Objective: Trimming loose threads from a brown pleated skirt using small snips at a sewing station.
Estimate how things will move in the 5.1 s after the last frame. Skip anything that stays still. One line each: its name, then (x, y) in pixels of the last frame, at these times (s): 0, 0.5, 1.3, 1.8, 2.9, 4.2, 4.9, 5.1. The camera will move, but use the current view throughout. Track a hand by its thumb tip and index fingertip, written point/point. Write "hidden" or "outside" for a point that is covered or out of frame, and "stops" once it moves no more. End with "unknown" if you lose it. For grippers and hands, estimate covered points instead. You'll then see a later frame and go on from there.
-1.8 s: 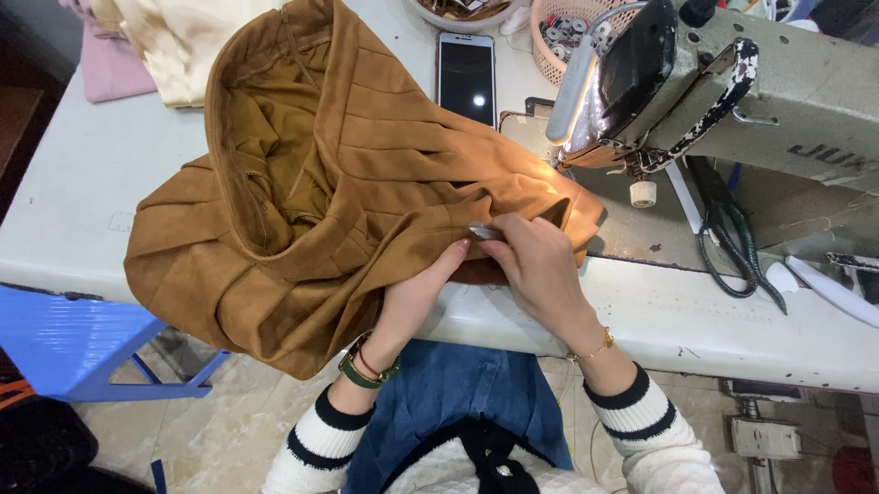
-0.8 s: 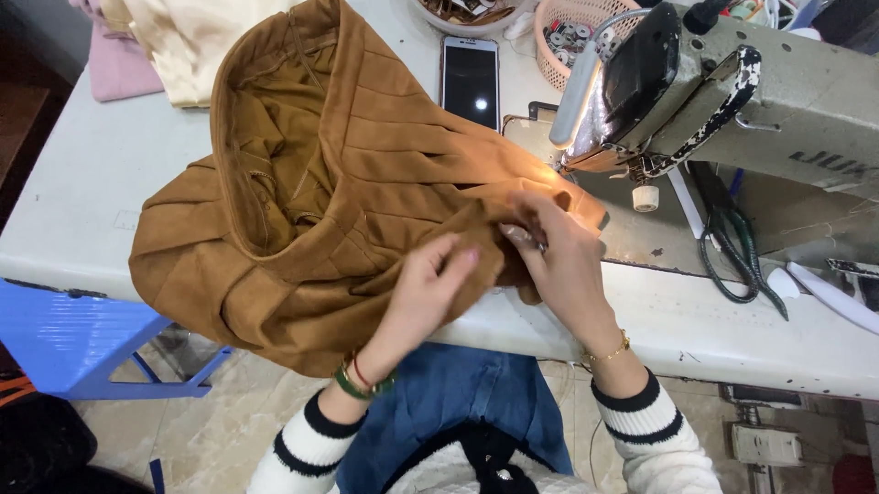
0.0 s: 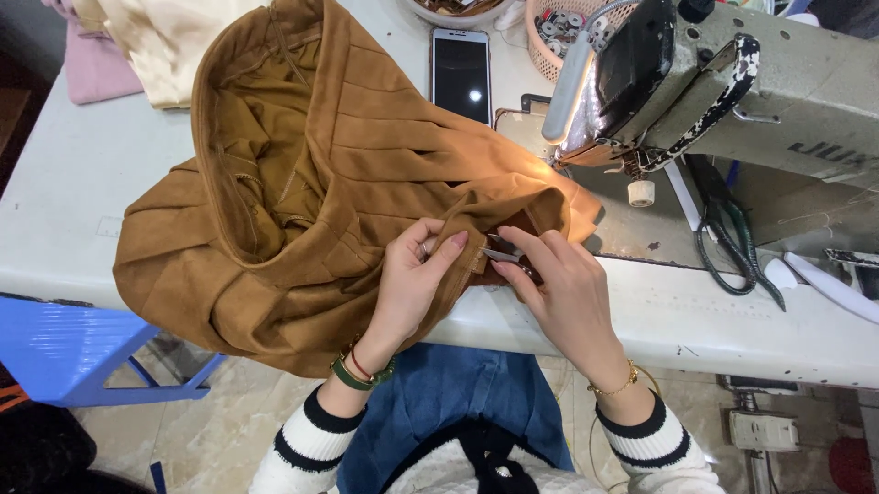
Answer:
small metal thread snips: (510, 255) (509, 255) (537, 271) (502, 279) (509, 284) (511, 297) (541, 292) (527, 253)
left hand: (463, 237)/(465, 231) (470, 240)/(466, 231) (474, 244)/(465, 232) (476, 245)/(466, 238) (461, 237)/(455, 234) (462, 226)/(467, 247) (466, 223)/(481, 234) (491, 254)/(486, 240)
right hand: (498, 267)/(502, 233) (497, 264)/(502, 233) (506, 261)/(516, 223) (487, 257)/(487, 261) (482, 261)/(489, 263) (483, 274)/(486, 285) (525, 266)/(514, 248) (509, 238)/(507, 187)

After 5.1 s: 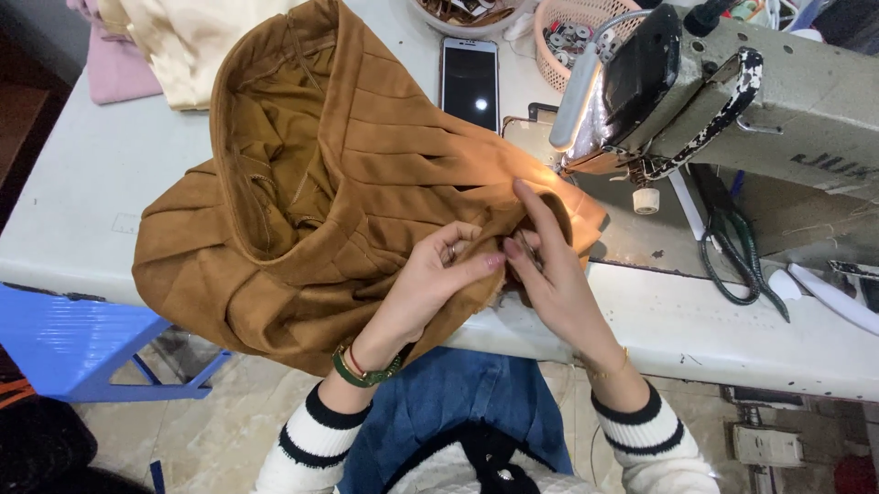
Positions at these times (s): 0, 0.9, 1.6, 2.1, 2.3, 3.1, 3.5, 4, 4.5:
small metal thread snips: (533, 255) (517, 293) (513, 336) (579, 298) (575, 280) (549, 261) (550, 272) (512, 243) (547, 261)
left hand: (497, 256)/(493, 242) (492, 275)/(473, 247) (455, 311)/(461, 311) (337, 333)/(343, 329) (135, 210)/(167, 205) (464, 344)/(468, 303) (456, 235)/(448, 227) (486, 223)/(438, 211) (489, 213)/(443, 211)
right hand: (515, 241)/(515, 191) (506, 274)/(502, 278) (492, 324)/(487, 293) (551, 265)/(556, 275) (568, 232)/(561, 247) (540, 241)/(541, 248) (533, 269)/(535, 257) (505, 253)/(512, 218) (503, 248)/(537, 199)

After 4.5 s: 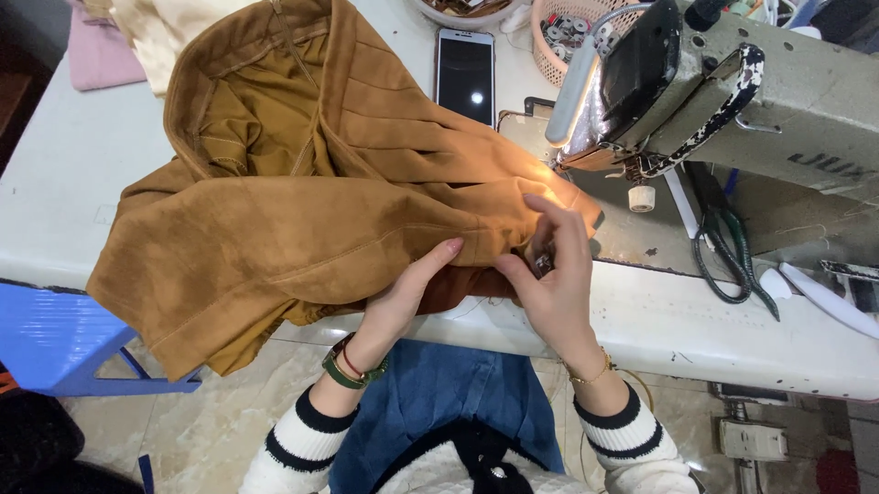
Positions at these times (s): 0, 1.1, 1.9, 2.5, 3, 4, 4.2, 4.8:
brown pleated skirt: (334, 199) (335, 199) (336, 196) (376, 202) (570, 254) (328, 201) stops
small metal thread snips: (541, 259) (526, 264) (471, 378) (564, 293) (703, 400) (474, 237) stops
left hand: (482, 211)/(435, 208) (429, 284)/(468, 259) (461, 261)/(482, 236) (528, 390)/(517, 342) (628, 394)/(592, 381) (428, 231)/(441, 239) (428, 234)/(442, 241) (430, 239)/(444, 245)
right hand: (497, 246)/(531, 197) (482, 248)/(489, 246) (447, 365)/(447, 357) (547, 299)/(535, 273) (673, 381)/(678, 360) (474, 241)/(477, 230) stops

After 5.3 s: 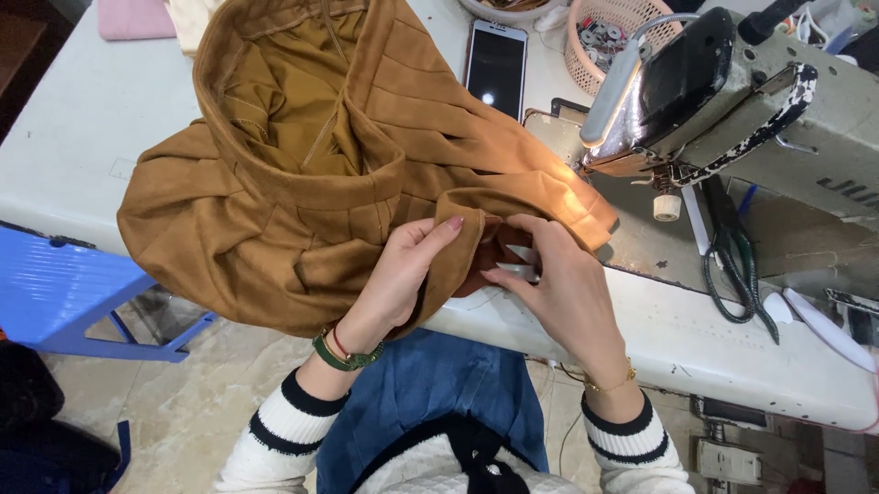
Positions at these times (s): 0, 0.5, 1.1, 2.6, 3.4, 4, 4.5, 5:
small metal thread snips: (522, 263) (507, 243) (527, 273) (480, 308) (505, 218) (533, 234) (507, 266) (500, 249)
left hand: (464, 218)/(477, 232) (465, 213)/(478, 229) (456, 209)/(469, 219) (478, 192)/(474, 202) (464, 276)/(467, 254) (514, 399)/(525, 379) (452, 232)/(448, 219) (467, 236)/(454, 226)
right hand: (489, 265)/(512, 221) (485, 228)/(480, 216) (500, 249)/(501, 241) (450, 299)/(454, 305) (467, 223)/(488, 214) (502, 213)/(541, 221) (480, 282)/(501, 244) (487, 251)/(498, 216)

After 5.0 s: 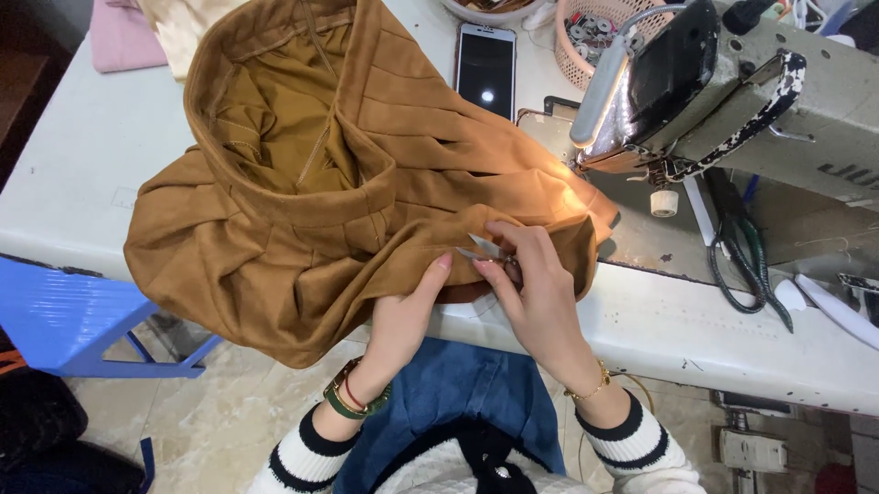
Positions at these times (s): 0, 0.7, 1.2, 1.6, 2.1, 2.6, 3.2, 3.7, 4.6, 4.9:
small metal thread snips: (493, 255) (493, 255) (496, 256) (541, 263) (510, 275) (522, 276) (487, 397) (549, 296) (503, 231) (492, 240)
left hand: (458, 244)/(446, 233) (460, 246)/(452, 239) (465, 245)/(456, 242) (466, 245)/(457, 241) (486, 263)/(472, 250) (465, 278)/(436, 238) (440, 277)/(453, 246) (510, 357)/(487, 300) (430, 227)/(448, 233) (434, 223)/(453, 230)
right hand: (480, 258)/(489, 222) (481, 257)/(488, 223) (486, 259)/(495, 224) (519, 252)/(531, 212) (475, 253)/(478, 254) (505, 249)/(500, 261) (454, 394)/(453, 394) (535, 289)/(523, 264) (495, 234)/(507, 199) (481, 250)/(484, 218)

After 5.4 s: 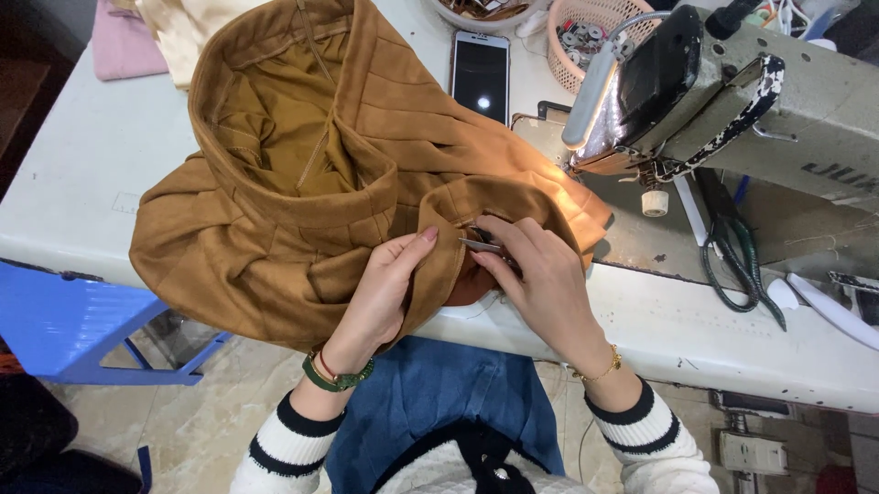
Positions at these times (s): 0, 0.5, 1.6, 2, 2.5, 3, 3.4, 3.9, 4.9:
brown pleated skirt: (360, 195) (363, 194) (367, 189) (368, 189) (363, 191) (364, 195) (366, 197) (360, 199) (355, 172)
small metal thread snips: (488, 243) (506, 254) (490, 240) (493, 252) (488, 270) (492, 290) (511, 292) (488, 216) (598, 287)
left hand: (434, 228)/(452, 236) (444, 227)/(462, 239) (454, 201)/(459, 206) (451, 203)/(455, 209) (438, 210)/(441, 218) (442, 219)/(443, 235) (449, 213)/(455, 224) (460, 307)/(450, 301) (242, 42)/(218, 67)
right hand: (478, 252)/(479, 220) (468, 243)/(470, 233) (465, 226)/(465, 216) (485, 234)/(484, 236) (469, 245)/(469, 252) (471, 263)/(470, 268) (482, 273)/(470, 268) (470, 213)/(481, 217) (590, 254)/(579, 261)

